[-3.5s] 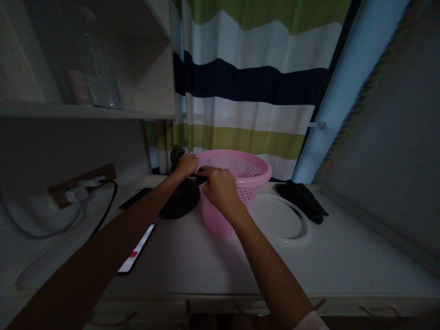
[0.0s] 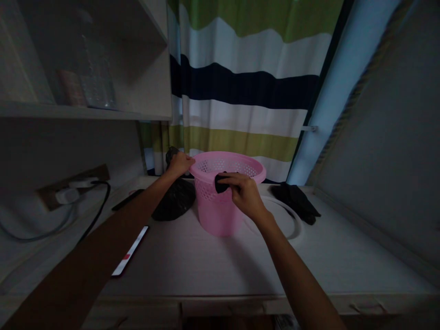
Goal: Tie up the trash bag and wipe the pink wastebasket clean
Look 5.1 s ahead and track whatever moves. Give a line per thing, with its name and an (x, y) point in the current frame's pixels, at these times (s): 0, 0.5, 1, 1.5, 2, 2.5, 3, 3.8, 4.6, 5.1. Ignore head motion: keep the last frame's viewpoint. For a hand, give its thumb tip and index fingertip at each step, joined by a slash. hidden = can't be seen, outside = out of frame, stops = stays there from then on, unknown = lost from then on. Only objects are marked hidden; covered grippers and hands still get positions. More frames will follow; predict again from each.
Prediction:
small black wiping cloth: (223, 182) (212, 181) (248, 178) (234, 178) (260, 174) (231, 179) (246, 179) (216, 177) (210, 175) (229, 178)
right hand: (233, 186)/(215, 183) (221, 185)/(203, 180) (254, 182)/(242, 180) (236, 191)/(223, 181) (266, 185)/(257, 174) (229, 186)/(220, 175) (251, 181)/(241, 178) (220, 183)/(211, 174) (212, 181)/(203, 172) (230, 190)/(217, 182)

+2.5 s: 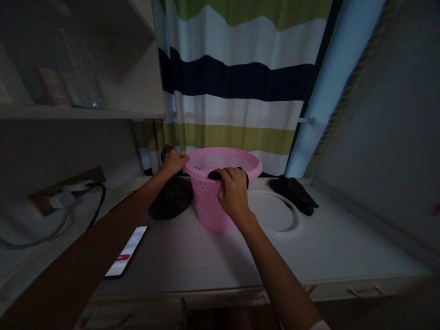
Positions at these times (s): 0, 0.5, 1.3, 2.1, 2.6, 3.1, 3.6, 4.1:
small black wiping cloth: (225, 174) (241, 174) (211, 174) (204, 171) (224, 174) (258, 167) (249, 170) (256, 171)
right hand: (224, 182)/(215, 171) (246, 176)/(236, 174) (215, 179)/(205, 171) (206, 177)/(197, 169) (225, 186)/(211, 179) (262, 174)/(253, 166) (253, 176)/(242, 170) (259, 173)/(248, 171)

